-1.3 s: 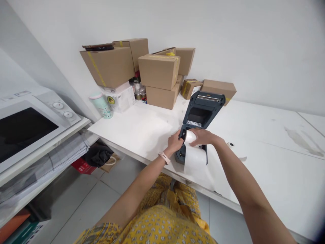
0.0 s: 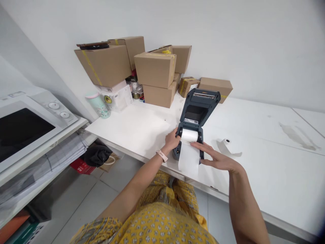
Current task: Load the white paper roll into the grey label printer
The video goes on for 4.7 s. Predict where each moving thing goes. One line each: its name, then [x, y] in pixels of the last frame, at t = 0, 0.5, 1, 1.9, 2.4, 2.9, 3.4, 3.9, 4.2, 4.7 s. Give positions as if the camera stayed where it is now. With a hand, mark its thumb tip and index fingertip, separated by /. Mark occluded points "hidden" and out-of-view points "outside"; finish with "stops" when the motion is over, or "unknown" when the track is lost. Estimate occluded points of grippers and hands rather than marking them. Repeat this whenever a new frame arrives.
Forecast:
grey label printer: [192, 128] [192, 127] [192, 127] [192, 127] [192, 126] [197, 134] [191, 140] stops
left hand: [178, 137]/[180, 127] [178, 137]/[180, 127] [178, 137]/[180, 128] [180, 137]/[180, 129] [209, 83]/[206, 80] [194, 141]/[196, 132] [181, 153]/[186, 152] [186, 124]/[190, 119] [190, 121]/[194, 121] [183, 131]/[186, 136]
right hand: [200, 160]/[192, 144] [183, 154]/[181, 143] [179, 156]/[181, 145] [180, 158]/[181, 146] [180, 169]/[181, 156] [185, 173]/[183, 164] [221, 158]/[219, 146] [204, 129]/[200, 119] [204, 126]/[199, 119] [206, 123]/[198, 122]

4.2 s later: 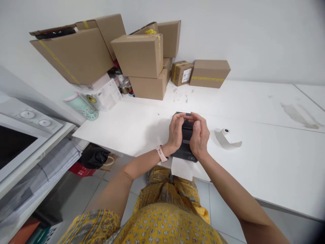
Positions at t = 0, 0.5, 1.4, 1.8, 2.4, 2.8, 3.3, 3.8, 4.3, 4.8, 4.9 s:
grey label printer: [186, 136] [186, 138] [183, 142] [183, 142] [184, 137] [184, 138] [185, 137] [186, 125] [187, 121] stops
left hand: [182, 118]/[186, 117] [173, 132]/[177, 137] [180, 162]/[177, 171] [185, 165]/[178, 169] [168, 153]/[163, 140] [176, 154]/[168, 138] [172, 151]/[168, 139] [171, 132]/[169, 125] [170, 135]/[168, 130] [172, 135]/[172, 135] [172, 136]/[172, 137]
right hand: [197, 123]/[191, 114] [200, 118]/[191, 117] [200, 126]/[188, 126] [197, 127]/[187, 126] [186, 141]/[187, 125] [185, 140]/[188, 126] [201, 148]/[204, 136] [212, 95]/[223, 75] [214, 96]/[219, 84] [180, 136]/[178, 121] [181, 138]/[178, 122]

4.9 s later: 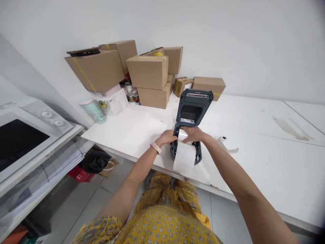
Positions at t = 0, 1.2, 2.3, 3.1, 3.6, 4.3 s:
wide white paper roll: [184, 135] [209, 139] stops
small white paper roll: [222, 141] [222, 141] [226, 142] [186, 140] stops
right hand: [183, 142]/[180, 128] [205, 143]/[209, 133] [222, 135]/[212, 129] [184, 142]/[182, 139] [183, 154]/[179, 148] [177, 163]/[179, 150]

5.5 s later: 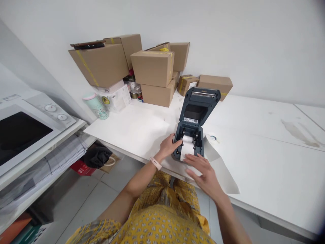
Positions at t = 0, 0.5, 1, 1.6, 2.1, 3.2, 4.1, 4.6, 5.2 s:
grey label printer: [192, 127] [192, 128] [192, 139] [191, 139] [192, 140] [192, 140] [193, 141] [194, 133] [194, 129]
left hand: [182, 141]/[178, 136] [184, 144]/[178, 140] [190, 164]/[172, 144] [180, 145]/[170, 138] [182, 145]/[177, 137] [194, 163]/[192, 169] [176, 151]/[174, 140] [182, 130]/[179, 122] [182, 138]/[178, 126]
right hand: [189, 165]/[186, 153] [215, 80]/[208, 90] [203, 145]/[195, 139] [200, 140]/[200, 129] [201, 143]/[209, 133] [202, 155]/[195, 146] [211, 157]/[212, 144] [225, 122]/[224, 109] [200, 122]/[196, 117]

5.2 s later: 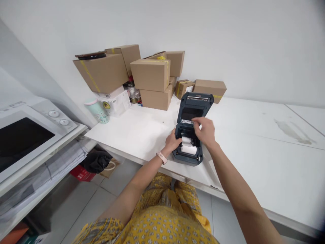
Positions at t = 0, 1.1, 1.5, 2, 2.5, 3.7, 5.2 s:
wide white paper roll: [209, 140] [209, 140] [209, 140] [210, 142] [213, 132] [186, 137] [187, 137]
small white paper roll: [186, 140] [236, 149] [230, 153] stops
right hand: [196, 123]/[192, 119] [232, 148]/[233, 143] [230, 153]/[234, 146] [207, 144]/[211, 135] [200, 136]/[202, 128] [188, 135]/[185, 132] [180, 157]/[179, 148]

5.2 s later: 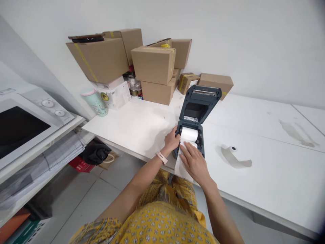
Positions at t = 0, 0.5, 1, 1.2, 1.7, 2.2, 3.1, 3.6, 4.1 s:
grey label printer: [192, 125] [192, 125] [192, 125] [192, 126] [192, 136] [192, 138] [196, 137] [192, 140] [191, 139]
right hand: [181, 155]/[180, 146] [180, 161]/[180, 148] [218, 103]/[218, 94] [213, 80]/[207, 82] [199, 152]/[198, 140] [196, 161]/[195, 150] [199, 163]/[196, 149] [211, 159]/[202, 146] [200, 153]/[193, 145]

